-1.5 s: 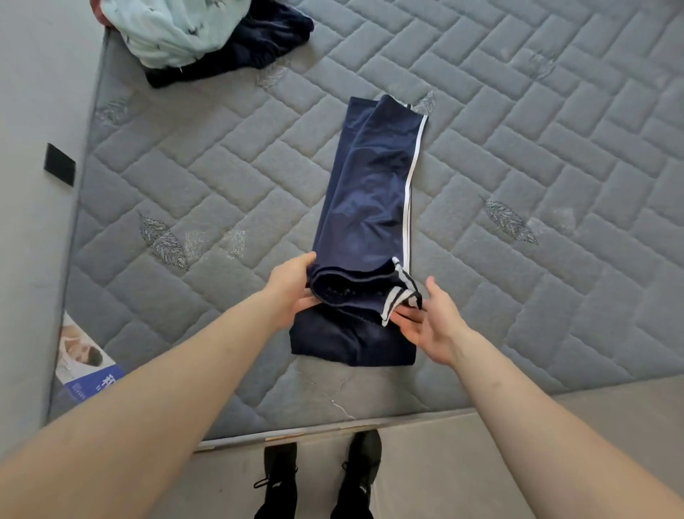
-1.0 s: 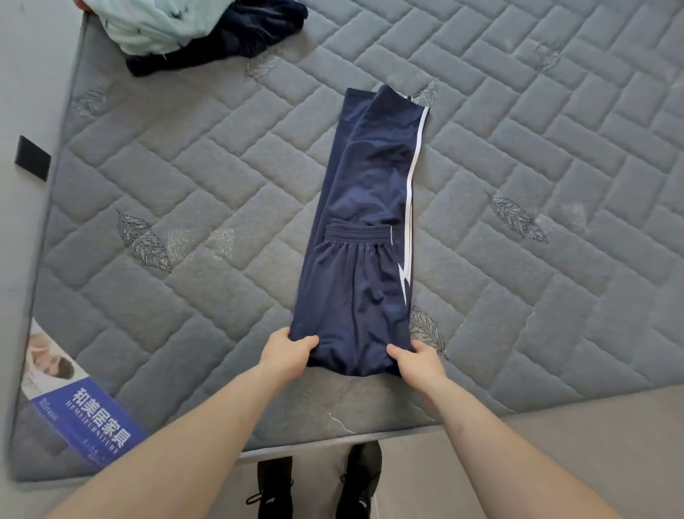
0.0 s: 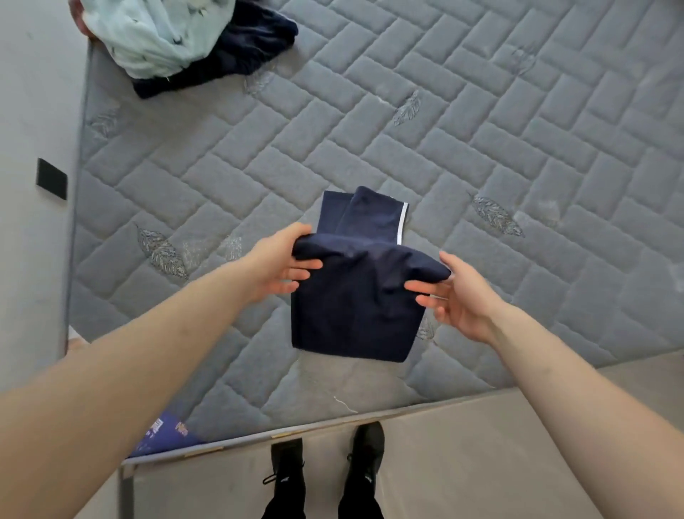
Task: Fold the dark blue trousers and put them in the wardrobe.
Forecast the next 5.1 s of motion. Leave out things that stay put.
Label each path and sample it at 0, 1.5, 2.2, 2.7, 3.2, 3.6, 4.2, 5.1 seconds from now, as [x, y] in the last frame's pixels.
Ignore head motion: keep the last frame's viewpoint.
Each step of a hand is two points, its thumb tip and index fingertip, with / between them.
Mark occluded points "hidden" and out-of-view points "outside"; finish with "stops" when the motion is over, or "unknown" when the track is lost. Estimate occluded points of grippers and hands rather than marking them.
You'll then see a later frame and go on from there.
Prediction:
dark blue trousers with white side stripes: [358, 280] [351, 293] [362, 304] [578, 431] hidden hidden hidden hidden
left hand: [314, 228]/[317, 246] [322, 261]/[317, 278] [342, 311]/[331, 296] [465, 412]/[416, 324] outside/[589, 319] unknown
right hand: [439, 254]/[417, 270] [397, 272]/[388, 290] [383, 310]/[383, 313] [571, 396]/[531, 362] outside unknown

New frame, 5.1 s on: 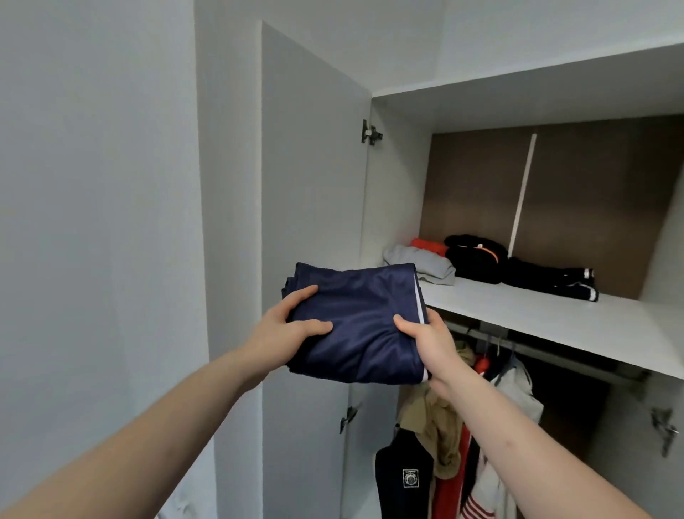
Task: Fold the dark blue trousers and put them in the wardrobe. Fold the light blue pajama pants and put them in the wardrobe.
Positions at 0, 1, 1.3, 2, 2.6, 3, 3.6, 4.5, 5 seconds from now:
dark blue trousers with white side stripes: [357, 323] [495, 272] [480, 276] [475, 269] [483, 275] hidden hidden hidden hidden
left hand: [332, 321]/[320, 281] [463, 273]/[469, 259] [450, 285]/[450, 268] [449, 287]/[444, 269] [378, 343]/[383, 323] [125, 501]/[132, 462] unknown
right hand: [392, 317]/[403, 306] [517, 278]/[541, 276] [504, 278]/[524, 273] [481, 282]/[484, 277] [407, 309]/[416, 294] [192, 428]/[182, 396] unknown

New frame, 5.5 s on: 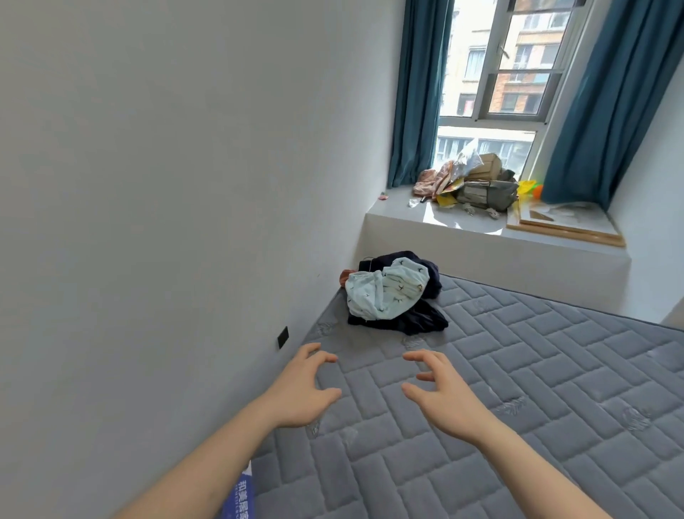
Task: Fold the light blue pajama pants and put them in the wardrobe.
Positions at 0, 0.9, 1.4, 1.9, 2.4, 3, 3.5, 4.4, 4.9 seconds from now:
light blue patterned pajama pants: [387, 290] [387, 290] [387, 290] [388, 289] [364, 329] [339, 349] [309, 361] [313, 419] [331, 463]
navy velvet pajama top with white piping: [419, 316] [419, 316] [419, 316] [415, 315] [376, 294] [344, 308] [339, 318] stops
left hand: [338, 390]/[336, 358] [315, 363]/[313, 344] [332, 375]/[312, 344] [332, 376]/[312, 350] [332, 376]/[313, 343] [306, 357]/[310, 348] [276, 338]/[279, 338] [346, 329]/[350, 330] [318, 373]/[313, 350]
right hand: [403, 381]/[402, 356] [364, 347]/[373, 333] [364, 325]/[380, 299] [381, 317]/[385, 311] [360, 351]/[363, 346] [345, 358]/[345, 350] [348, 373]/[351, 361] [287, 452]/[309, 398] [373, 418]/[365, 409]

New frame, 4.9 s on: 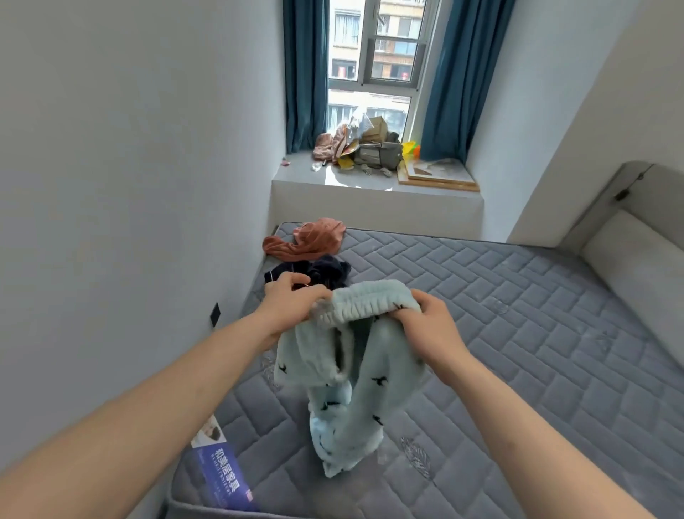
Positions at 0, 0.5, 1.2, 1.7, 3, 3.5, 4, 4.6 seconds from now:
light blue patterned pajama pants: [351, 364] [348, 392] [330, 437] [361, 395] [346, 339] [321, 436] stops
left hand: [332, 292]/[313, 281] [358, 350]/[338, 347] [259, 367]/[265, 368] [316, 300]/[321, 306] [298, 329]/[293, 334] [246, 456]/[251, 456] [266, 459]/[252, 473] [246, 474]/[257, 464]
right hand: [392, 309]/[383, 305] [368, 295]/[368, 291] [411, 420]/[418, 430] [470, 378]/[476, 386] [452, 375]/[440, 365] [413, 491]/[400, 471] outside/[399, 504] [386, 491]/[400, 518]

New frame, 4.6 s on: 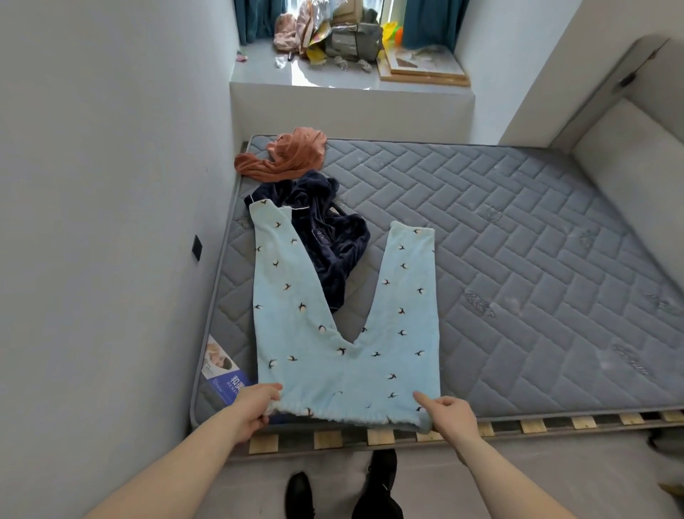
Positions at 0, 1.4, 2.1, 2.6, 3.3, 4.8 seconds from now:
light blue patterned pajama pants: [348, 362] [388, 75] [345, 330] [349, 351] [382, 341] [367, 320]
left hand: [275, 402]/[283, 391] outside [288, 378]/[287, 365] [289, 426]/[284, 412] [393, 397]/[399, 357] [324, 259]/[308, 253]
right hand: [414, 398]/[429, 419] [535, 76]/[533, 50] [416, 377]/[419, 368] [397, 429]/[402, 414] [401, 412]/[401, 398] [356, 291]/[363, 285]

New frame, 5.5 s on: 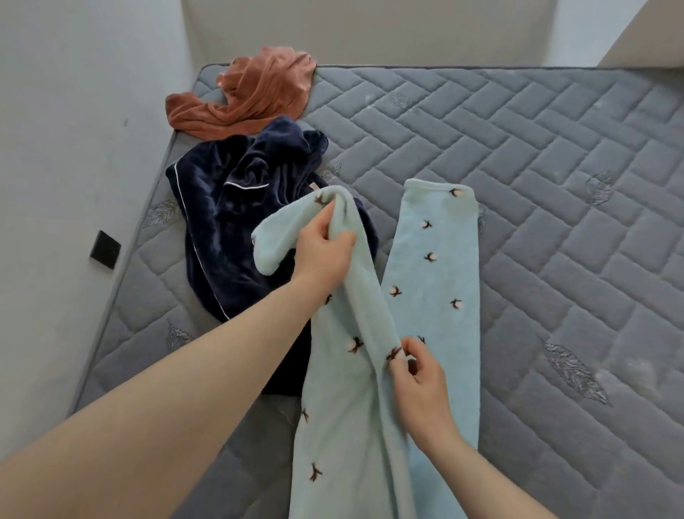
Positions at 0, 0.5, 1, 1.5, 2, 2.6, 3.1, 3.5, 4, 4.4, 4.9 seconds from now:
light blue patterned pajama pants: [369, 369] [429, 379] [427, 372] [426, 342] [438, 310] [432, 327] [420, 352] [415, 396] [406, 413] [414, 460] [453, 486]
left hand: [347, 238]/[345, 208] [414, 336]/[399, 315] [409, 337]/[373, 290] [399, 328]/[373, 303] [398, 327]/[375, 302] [393, 322]/[382, 303] [379, 310]/[373, 317] [366, 402]/[348, 382] outside outside outside
right hand: [395, 351]/[391, 366] [477, 435]/[486, 423] [453, 313]/[435, 293] [431, 294]/[428, 255] [483, 174]/[472, 187] [458, 298]/[477, 288] [456, 358]/[480, 333] [440, 453]/[471, 450] outside outside outside

